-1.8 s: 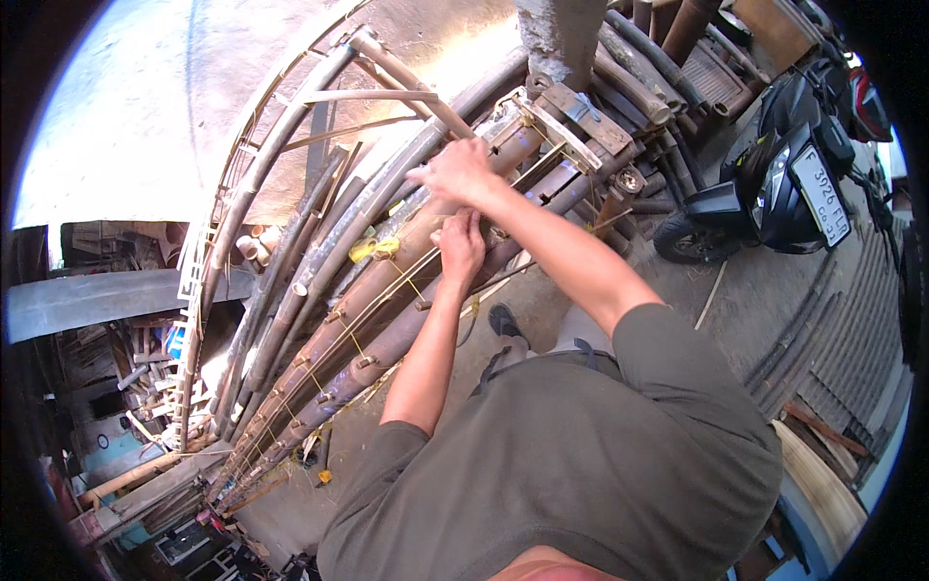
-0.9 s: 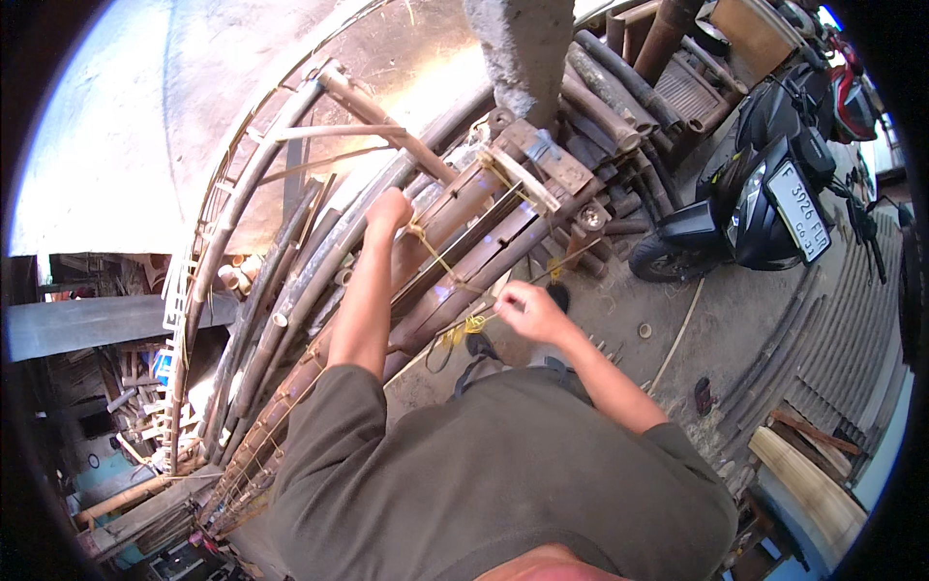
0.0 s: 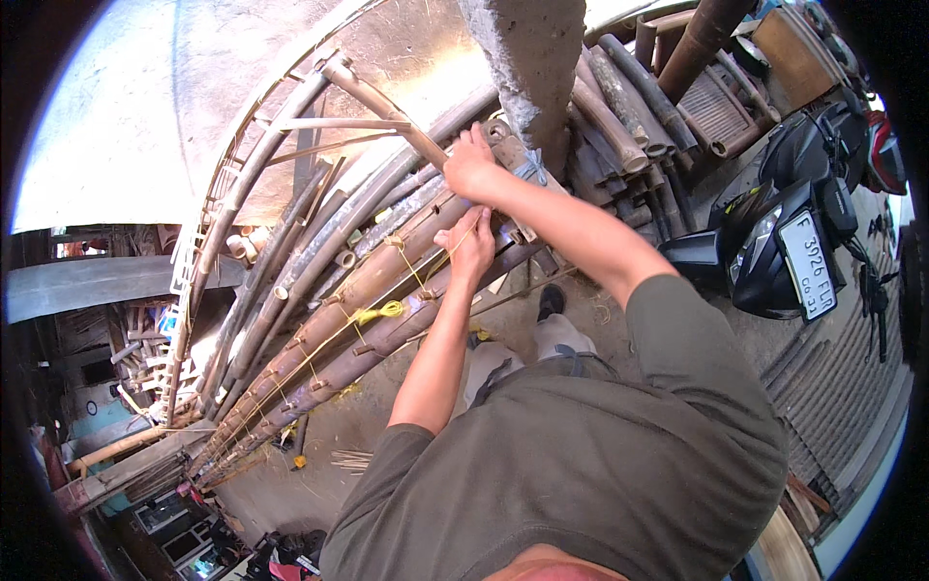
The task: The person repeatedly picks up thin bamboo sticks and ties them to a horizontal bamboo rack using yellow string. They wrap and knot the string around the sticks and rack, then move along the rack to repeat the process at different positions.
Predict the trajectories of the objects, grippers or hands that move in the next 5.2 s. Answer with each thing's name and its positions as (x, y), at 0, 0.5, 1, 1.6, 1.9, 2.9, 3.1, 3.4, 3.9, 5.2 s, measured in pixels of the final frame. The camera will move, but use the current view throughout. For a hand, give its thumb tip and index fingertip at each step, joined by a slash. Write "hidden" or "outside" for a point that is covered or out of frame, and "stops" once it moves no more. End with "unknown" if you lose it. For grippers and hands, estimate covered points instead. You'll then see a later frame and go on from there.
thin bamboo stick: (348, 325) (363, 310) (312, 359) (270, 402) (267, 406) (274, 391) (273, 395) (277, 389) (276, 398) (282, 384)
yellow string bundle: (377, 312) (519, 307) (550, 305) (499, 304) stops
yellow string bundle: hidden (403, 289) (454, 142) hidden hidden hidden hidden hidden hidden hidden
yellow string bundle: hidden hidden hidden (235, 264) (326, 305) (372, 263) (368, 260) (378, 251) (403, 230) (387, 216)
left hand: (486, 214)/(487, 213) (465, 182)/(476, 185) (391, 185)/(383, 176) (362, 311)/(364, 303) (356, 314)/(362, 308) (364, 315)/(368, 311) (358, 316)/(363, 314) (363, 315)/(367, 314) stops
right hand: (432, 188)/(454, 166) (495, 293)/(516, 301) (468, 315)/(475, 306) (280, 327)/(293, 325) (293, 265)/(304, 277) (366, 220)/(368, 224) (394, 236)/(385, 238) (396, 230)/(401, 225) (412, 216)/(420, 209) (393, 235)/(401, 224)

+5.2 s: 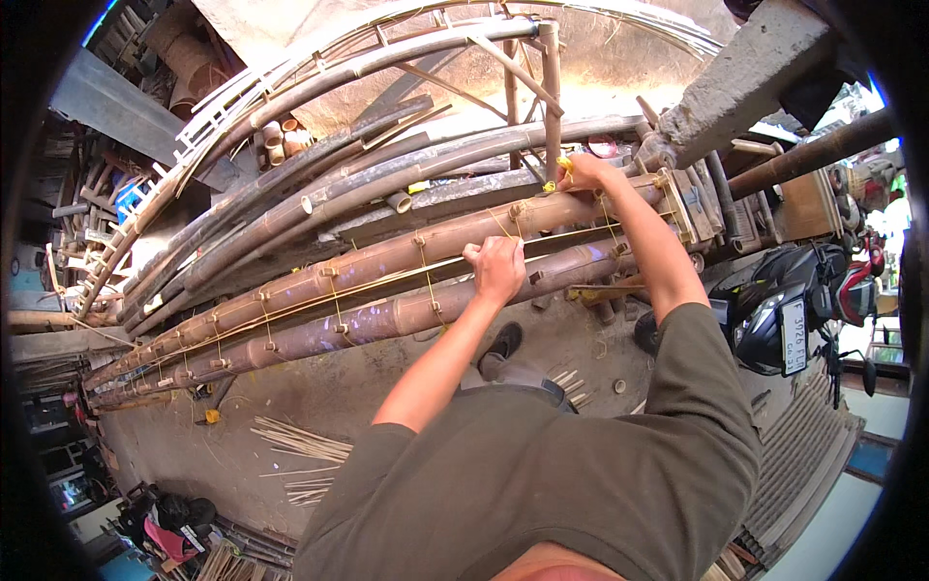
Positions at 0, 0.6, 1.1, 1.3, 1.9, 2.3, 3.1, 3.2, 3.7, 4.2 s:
yellow string bundle: (560, 168) (567, 180) (560, 190) (553, 194) (551, 191) (525, 197) (440, 130) (430, 124) (522, 378) (514, 362)
right hand: (561, 187)/(565, 182) (566, 192)/(580, 186) (572, 190)/(583, 186) (566, 189)/(573, 189) (552, 184)/(564, 179) (538, 194)/(548, 190) (448, 122)/(447, 121) (465, 99)/(461, 95) (518, 374)/(520, 369) (521, 346)/(522, 343)

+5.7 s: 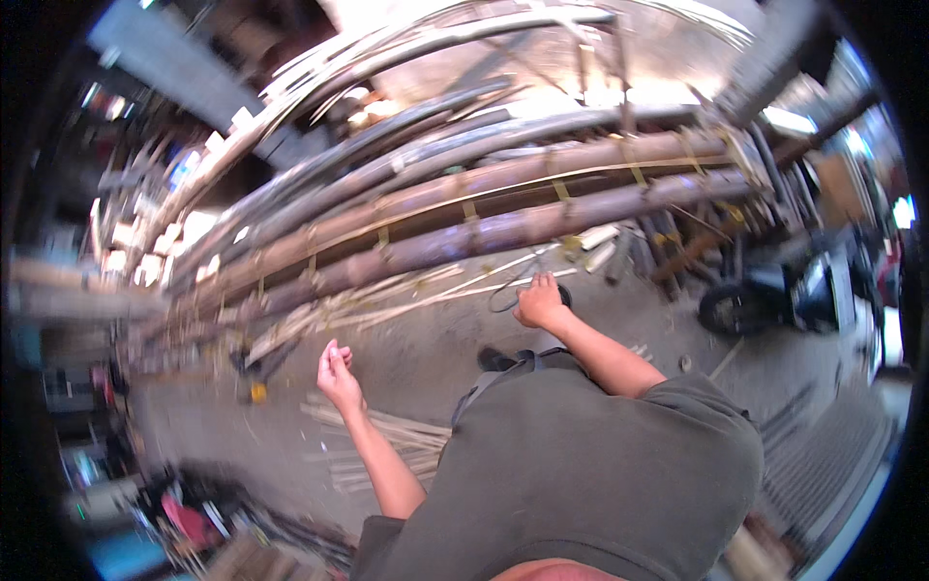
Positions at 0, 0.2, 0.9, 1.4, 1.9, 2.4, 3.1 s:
left hand: (333, 348)/(335, 339) (316, 412)/(317, 402) (524, 463)/(524, 460) (576, 349)/(572, 352) (609, 449)/(607, 453) (668, 510)/(666, 507) (706, 574)/(703, 574)
right hand: (517, 309)/(528, 292) (456, 334)/(456, 319) (372, 360)/(374, 354) (447, 473)/(446, 467) (487, 518)/(480, 515) outside outside

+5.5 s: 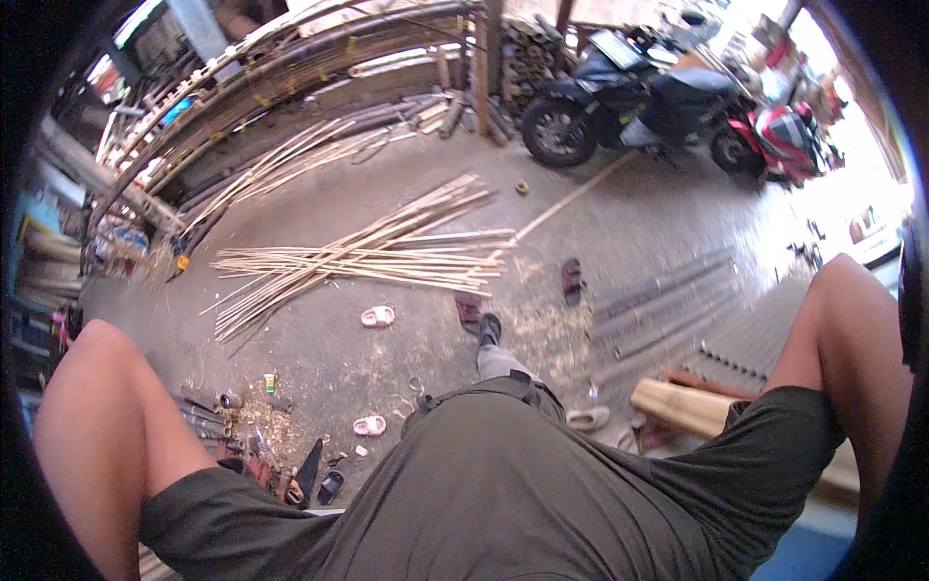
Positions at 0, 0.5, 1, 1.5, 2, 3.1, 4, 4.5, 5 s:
short yellow string piece: hidden hidden hidden hidden (374, 73) (348, 32) (382, 18) stops

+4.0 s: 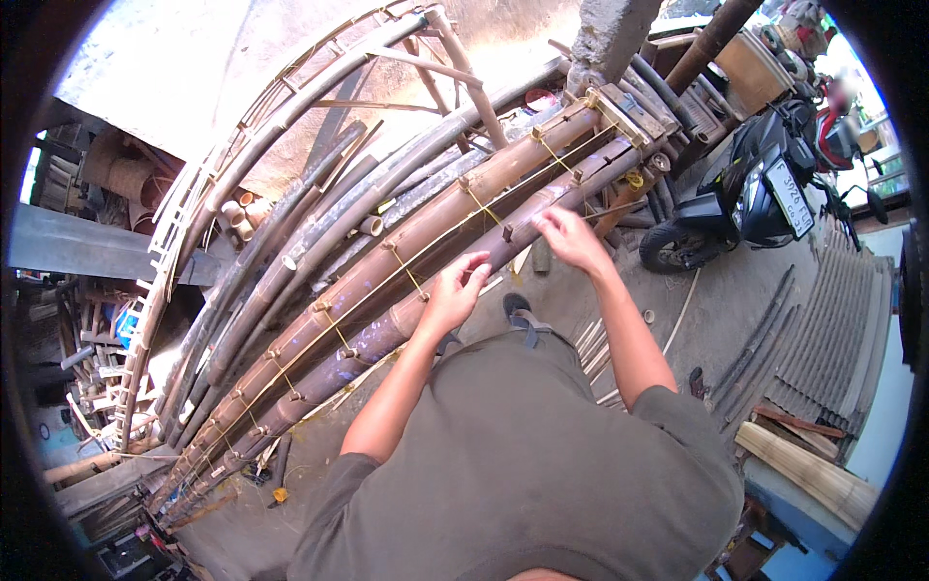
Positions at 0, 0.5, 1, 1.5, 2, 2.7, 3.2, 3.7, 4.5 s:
short yellow string piece: (511, 240) (510, 240) (502, 228) (513, 234) (509, 229) (517, 240) (519, 219) (518, 244) (514, 252)
left hand: (484, 267)/(487, 257) (498, 234)/(500, 230) (500, 236)/(499, 232) (512, 240)/(509, 230) (520, 239)/(517, 224) (520, 240)/(517, 226) (520, 237)/(512, 225) (518, 240)/(515, 227) (508, 244)/(504, 233)
right hand: (536, 221)/(532, 225) (523, 237)/(521, 240) (504, 213)/(508, 214) (518, 230)/(527, 229) (496, 222)/(505, 220) (522, 258)/(528, 257) (519, 210)/(526, 207) (520, 261)/(525, 259) (517, 274)/(521, 269)

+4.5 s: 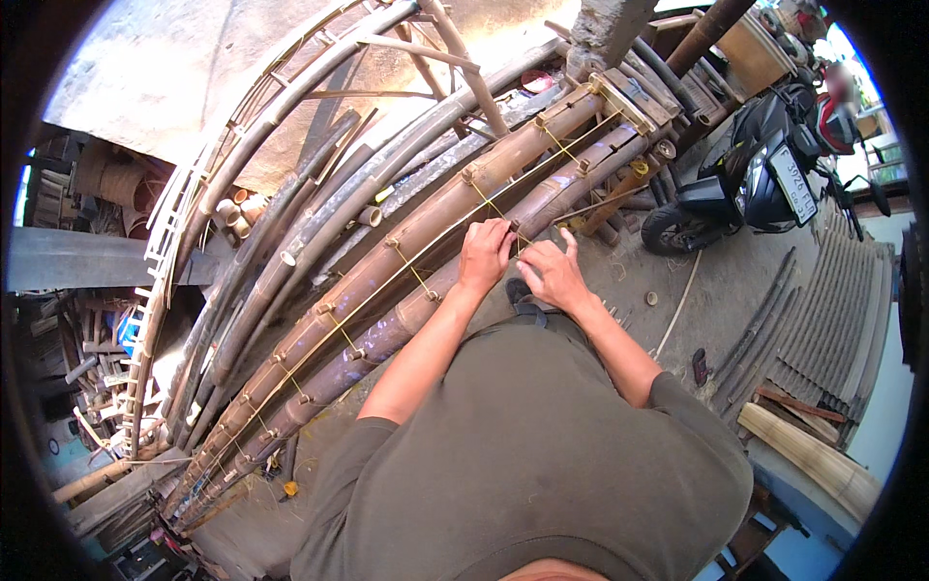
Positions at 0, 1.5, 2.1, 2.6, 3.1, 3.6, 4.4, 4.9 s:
short yellow string piece: (520, 244) (509, 226) (519, 239) (509, 228) (509, 224) (508, 222) (509, 218) (513, 226)
left hand: (513, 236)/(509, 225) (512, 234)/(509, 225) (513, 235)/(509, 223) (511, 238)/(510, 225) (516, 235)/(513, 227) (516, 236)/(511, 225) (517, 235)/(506, 224) (491, 226)/(483, 209)
right hand: (523, 267)/(528, 261) (511, 221)/(514, 219) (524, 248)/(523, 245) (517, 242)/(516, 234) (501, 226)/(528, 236) (508, 222)/(524, 228) (498, 207)/(505, 206) (522, 193)/(518, 206)

